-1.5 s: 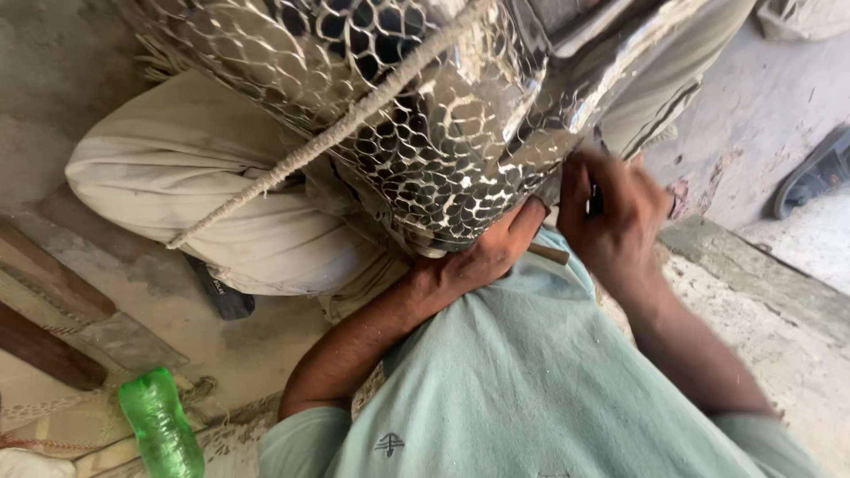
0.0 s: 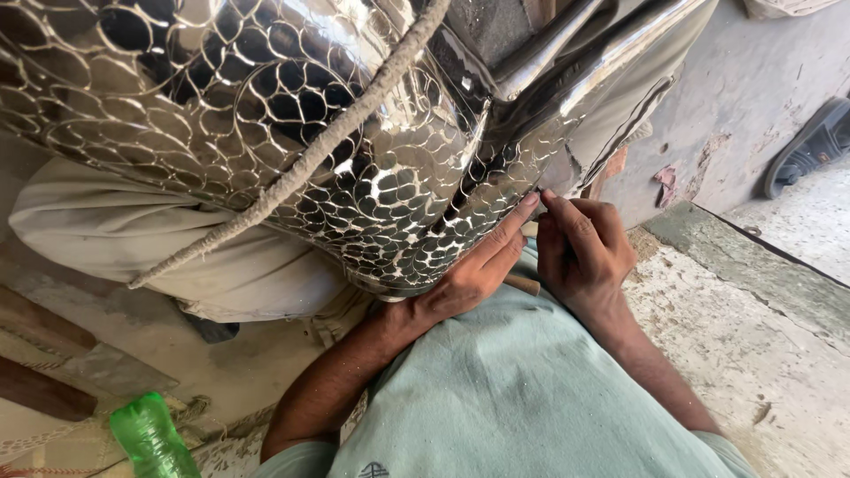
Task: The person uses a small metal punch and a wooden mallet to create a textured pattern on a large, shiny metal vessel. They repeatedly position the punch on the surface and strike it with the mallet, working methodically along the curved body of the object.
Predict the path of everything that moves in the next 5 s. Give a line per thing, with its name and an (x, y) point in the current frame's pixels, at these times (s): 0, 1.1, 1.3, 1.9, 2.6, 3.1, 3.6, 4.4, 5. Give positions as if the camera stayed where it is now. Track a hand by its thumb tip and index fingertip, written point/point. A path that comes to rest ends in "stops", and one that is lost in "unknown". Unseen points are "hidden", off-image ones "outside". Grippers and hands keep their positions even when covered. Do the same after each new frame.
wooden-handled metal punch: (521, 283) (527, 270) (530, 270) (535, 268) (538, 261) (541, 262) (542, 258) (529, 261) (529, 272)
small dark-handled engraving tool: hidden hidden hidden hidden (581, 222) (584, 196) (583, 214) (571, 195) (571, 209)
left hand: (513, 238)/(509, 227) (502, 230)/(504, 209) (509, 228)/(508, 209) (511, 230)/(505, 216) (514, 225)/(501, 220) (520, 225)/(503, 215) (514, 224)/(501, 214) (506, 223)/(509, 201) (513, 231)/(516, 209)
right hand: (554, 213)/(552, 193) (565, 183)/(556, 179) (568, 180)/(556, 175) (566, 175)/(559, 173) (574, 179)/(566, 177) (570, 169)/(568, 177) (565, 169)/(563, 176) (560, 200)/(566, 174) (561, 216)/(569, 189)

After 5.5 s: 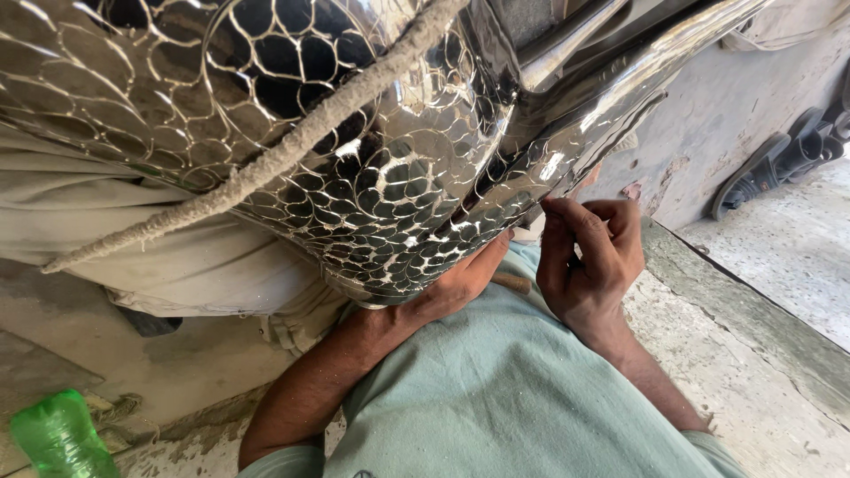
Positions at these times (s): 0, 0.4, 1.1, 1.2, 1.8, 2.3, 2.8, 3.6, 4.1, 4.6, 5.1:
wooden-handled metal punch: (510, 281) (511, 282) (510, 271) (511, 270) (519, 270) (520, 266) (524, 262) (494, 334) hidden hidden hidden
small dark-handled engraving tool: (572, 248) (570, 232) (563, 213) (566, 231) (570, 220) (574, 224) (579, 205) (570, 212) (564, 216) (541, 195) (539, 205)
left hand: (499, 237)/(501, 214) (495, 236)/(499, 217) (491, 232)/(483, 219) (496, 229)/(497, 209) (504, 239)/(491, 209) (499, 227)/(483, 214) (507, 225)/(488, 213) (518, 362)/(551, 319) (500, 253)/(548, 244) (496, 223)/(517, 185) (499, 229)/(523, 198)
right hand: (552, 214)/(554, 202) (555, 193)/(555, 195) (547, 178)/(550, 182) (551, 176)/(552, 175) (560, 176)/(561, 174) (563, 178)/(561, 178) (569, 171)/(568, 168) (530, 261)/(501, 242) (557, 239)/(547, 209) (535, 214)/(551, 198) (541, 224)/(550, 206)

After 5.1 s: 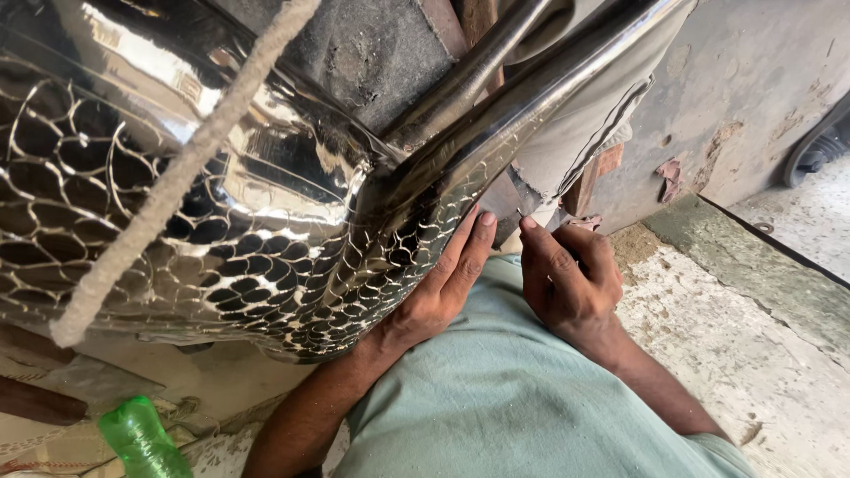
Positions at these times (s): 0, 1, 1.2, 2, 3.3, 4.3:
small dark-handled engraving tool: (522, 216) (525, 196) (530, 195) (567, 225) (569, 213) (547, 225)
left hand: (475, 249)/(494, 217) (465, 240)/(483, 202) (465, 239)/(483, 198) (476, 232)/(493, 193) (479, 228)/(496, 191) (471, 237)/(491, 204)
right hand: (529, 234)/(530, 220) (532, 206)/(527, 196) (536, 198)/(531, 188) (544, 202)/(536, 193) (540, 188)/(537, 190) (549, 232)/(549, 207)

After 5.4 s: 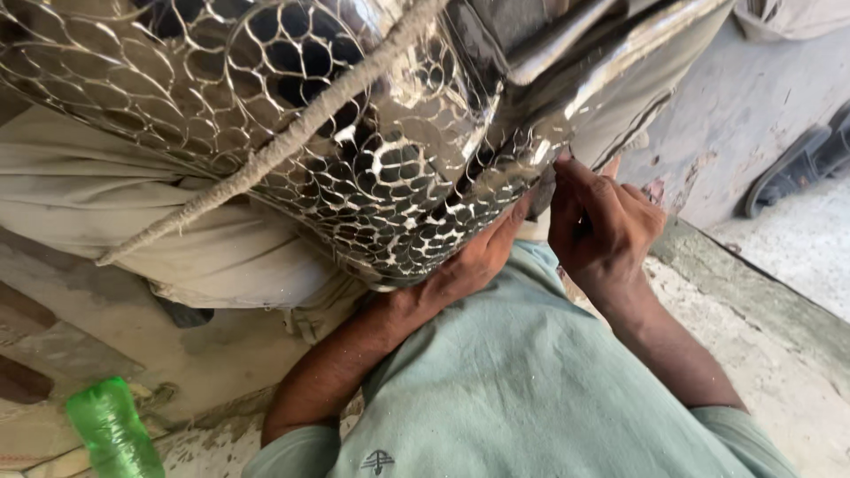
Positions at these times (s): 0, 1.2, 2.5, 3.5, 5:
small dark-handled engraving tool: (579, 219) (592, 211) (593, 203) (573, 209) (581, 214)
right hand: (566, 181)/(560, 171) (573, 171)/(566, 168) (575, 168)/(566, 158) (568, 217)/(579, 192) (577, 183)/(575, 177)

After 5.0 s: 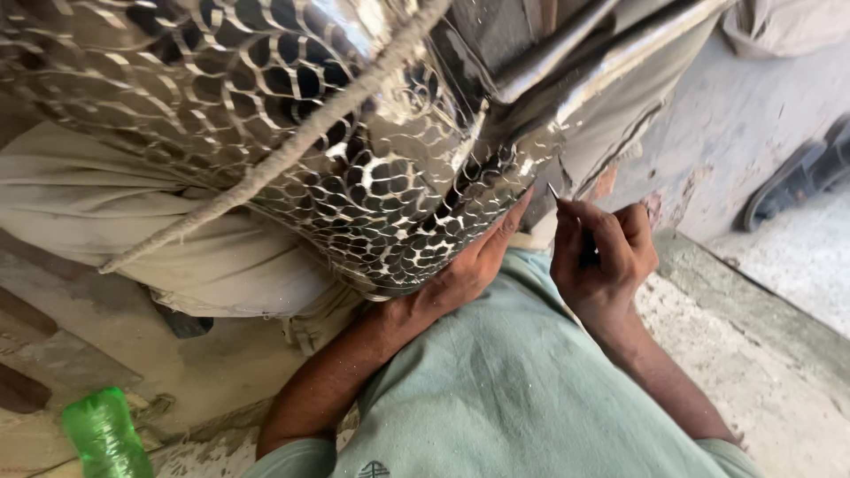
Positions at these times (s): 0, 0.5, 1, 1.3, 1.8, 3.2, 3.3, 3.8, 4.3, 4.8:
wooden-handled metal punch: hidden hidden hidden hidden hidden (495, 291) (503, 294) (509, 285) (218, 345) (228, 311)
small dark-handled engraving tool: (574, 226) (580, 204) (580, 213) (586, 216) (583, 218) hidden hidden hidden (551, 113) hidden
flat wooden mallet: hidden hidden hidden hidden hidden (568, 0) (568, 0) (568, 0) (568, 0) (646, 58)
left hand: (496, 222)/(525, 185) (500, 219)/(526, 181) (498, 217)/(524, 178) (504, 220)/(522, 174) (515, 236)/(526, 197) (469, 252)/(496, 226) (467, 260)/(484, 218) (484, 338)/(464, 290) (162, 374)/(137, 326) (262, 316)/(195, 276)
right hand: (570, 195)/(568, 190) (567, 190)/(569, 188) (568, 189)/(568, 186) (570, 188)/(569, 184) (554, 211)/(578, 179) (490, 284)/(479, 251) (502, 279)/(494, 234) (583, 217)/(613, 169) (531, 102)/(534, 65) (542, 64)/(545, 35)

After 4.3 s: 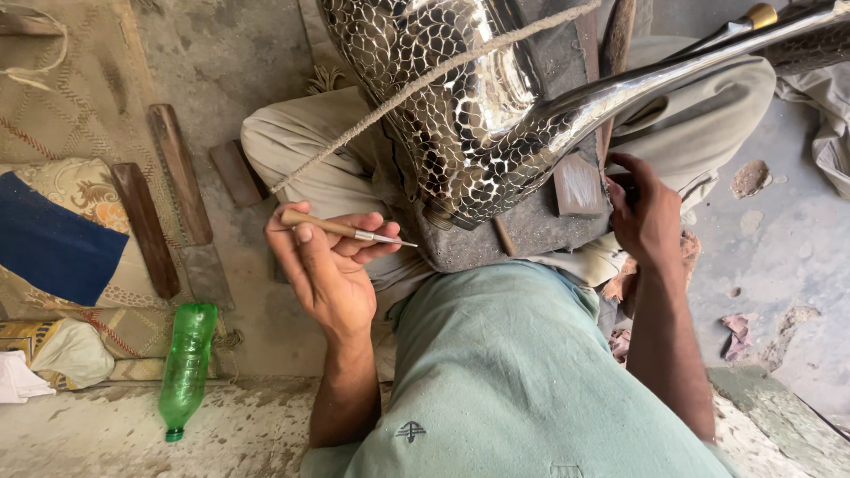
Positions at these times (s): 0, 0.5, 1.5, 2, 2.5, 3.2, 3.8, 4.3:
wooden-handled metal punch: (343, 230) (356, 215) (472, 159) (498, 140) (454, 119) (484, 171) hidden hidden
flat wooden mallet: (615, 69) (672, 119) outside outside outside (781, 117) (709, 148) (694, 140)
left hand: (312, 227)/(310, 199) (374, 223)/(347, 189) (515, 167)/(491, 142) (538, 158)/(528, 137) (501, 155)/(482, 112) (522, 179)/(507, 168) (505, 184)/(487, 171) (518, 183)/(502, 168)
right hand: (608, 177)/(616, 152) (619, 147)/(628, 133) (762, 164)/(826, 104) (760, 132)/(817, 61) (694, 212)/(764, 159) (716, 177)/(763, 127) (699, 176)/(725, 132) (701, 178)/(713, 141)

